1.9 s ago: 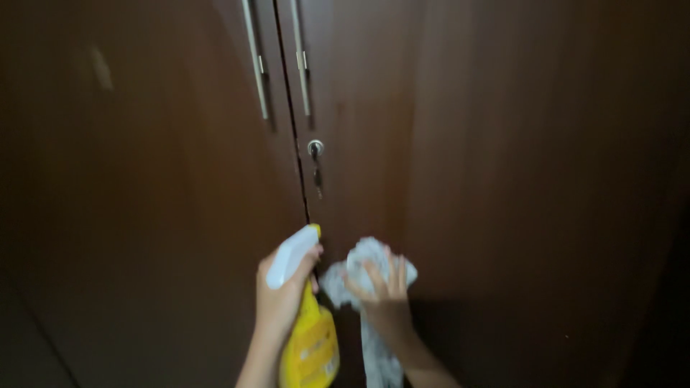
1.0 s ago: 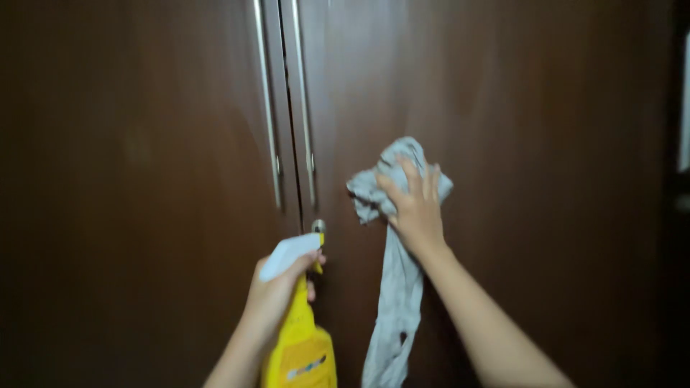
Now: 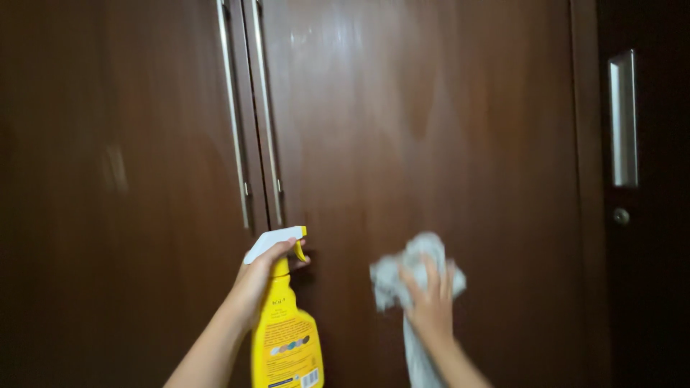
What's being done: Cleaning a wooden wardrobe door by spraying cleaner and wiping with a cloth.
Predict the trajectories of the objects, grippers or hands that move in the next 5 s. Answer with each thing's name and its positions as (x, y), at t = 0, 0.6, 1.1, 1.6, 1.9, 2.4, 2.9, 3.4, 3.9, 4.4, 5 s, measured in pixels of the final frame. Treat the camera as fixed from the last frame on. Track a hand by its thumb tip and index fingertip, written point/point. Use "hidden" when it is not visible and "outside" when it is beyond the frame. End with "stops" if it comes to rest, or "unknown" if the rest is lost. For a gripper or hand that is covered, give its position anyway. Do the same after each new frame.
yellow spray bottle: (282, 315) (292, 304) (332, 290) (340, 307) (383, 316) (353, 294) (322, 287) (325, 320) (328, 318) (326, 354) outside
light grey cloth: (418, 286) (428, 209) (459, 201) (480, 286) (470, 360) (458, 307) (454, 184) (488, 314) (511, 144) (552, 239) outside
left hand: (291, 241)/(299, 238) (299, 224)/(309, 225) (336, 211)/(345, 214) (355, 226)/(363, 222) (396, 228)/(404, 235) (365, 216)/(367, 221) (335, 214)/(300, 186) (346, 254)/(289, 218) (350, 254)/(295, 221) (351, 284)/(329, 256) outside
right hand: (400, 295)/(399, 269) (404, 209)/(414, 179) (433, 200)/(445, 165) (461, 285)/(471, 259) (441, 368)/(454, 334) (444, 320)/(442, 282) (431, 172)/(439, 138) (464, 316)/(479, 292) (488, 127)/(504, 92) (530, 222)/(553, 194) outside/(582, 385)

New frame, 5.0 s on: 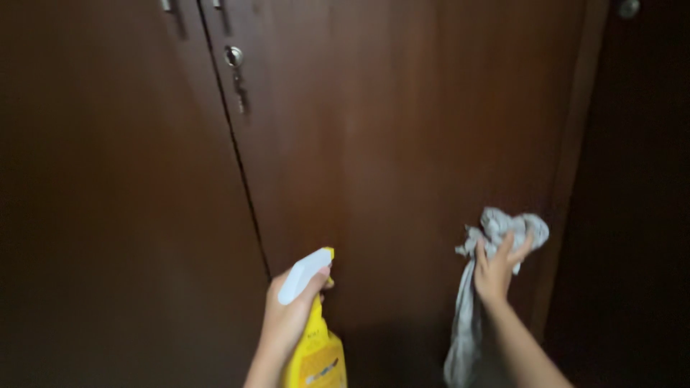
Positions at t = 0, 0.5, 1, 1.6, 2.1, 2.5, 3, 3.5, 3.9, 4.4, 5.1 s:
yellow spray bottle: (313, 332) (310, 353) (310, 382) outside outside outside outside outside outside outside (356, 293)
light grey cloth: (494, 253) (499, 282) (482, 109) (416, 329) (398, 150) (379, 252) (372, 317) outside outside (403, 362) (434, 188)
left hand: (324, 270)/(329, 265) (315, 286)/(320, 278) (315, 320)/(323, 315) (310, 316)/(317, 312) (314, 326)/(322, 322) (315, 328)/(322, 319) (307, 360)/(317, 354) outside outside (357, 377)/(360, 364) (372, 219)/(379, 221)
right hand: (479, 240)/(511, 226) (484, 269)/(514, 255) (452, 99)/(464, 59) (411, 336)/(388, 326) (377, 157)/(363, 119) (364, 257)/(341, 239) (357, 321)/(335, 314) outside outside (392, 370)/(370, 349) (419, 175)/(430, 143)

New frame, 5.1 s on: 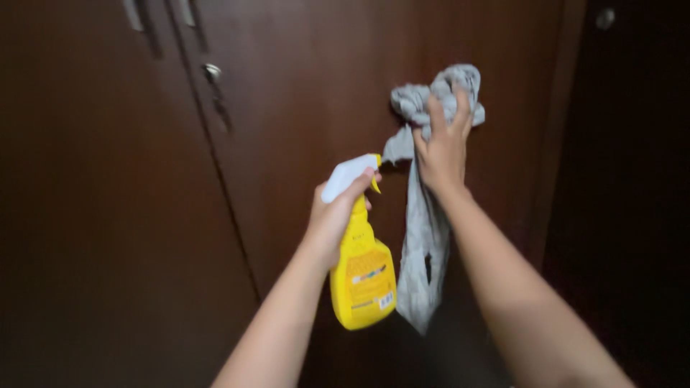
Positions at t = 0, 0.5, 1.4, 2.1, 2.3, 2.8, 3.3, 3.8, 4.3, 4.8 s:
yellow spray bottle: (359, 246) (365, 246) (369, 289) (376, 258) (371, 279) (368, 299) (366, 236) (348, 284) (342, 304) (328, 272)
light grey cloth: (431, 140) (442, 205) (444, 296) (452, 187) (462, 227) (459, 300) (441, 175) (437, 264) (448, 259) (419, 211)
left hand: (372, 173)/(378, 175) (377, 187)/(384, 187) (382, 243)/(391, 244) (388, 211)/(395, 208) (387, 235)/(393, 235) (386, 256)/(390, 252) (378, 182)/(383, 180) (356, 242)/(361, 240) (354, 259)/(358, 254) (333, 223)/(337, 221)
right hand: (415, 127)/(427, 92) (427, 204)/(445, 179) (436, 304)/(462, 292) (434, 190)/(454, 165) (446, 220)/(472, 209) (446, 306)/(476, 288) (418, 177)/(440, 153) (431, 261)/(458, 261) (421, 245)/(447, 241) (381, 212)/(391, 188)

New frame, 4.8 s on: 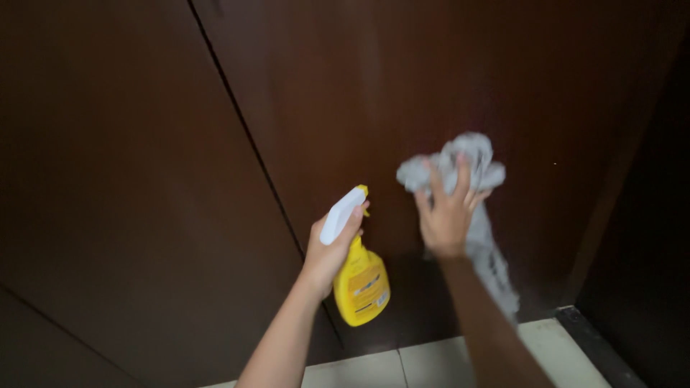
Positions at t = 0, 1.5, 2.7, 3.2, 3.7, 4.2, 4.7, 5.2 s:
yellow spray bottle: (357, 259) (346, 269) (345, 285) (364, 309) (398, 262) (392, 306) (398, 306) (405, 239)
light grey cloth: (458, 189) (431, 220) (407, 234) (423, 259) (459, 194) (462, 279) (502, 232) (505, 217)
left hand: (361, 209)/(365, 203) (350, 230)/(349, 219) (344, 247)/(347, 237) (368, 264)/(372, 254) (396, 217)/(398, 208) (398, 269)/(397, 257) (405, 258)/(406, 247) (410, 194)/(410, 188)
right hand: (415, 190)/(427, 162) (409, 230)/(402, 208) (385, 249)/(374, 228) (410, 265)/(403, 238) (441, 202)/(442, 168) (445, 288)/(445, 271) (465, 226)/(497, 194) (478, 205)/(523, 193)

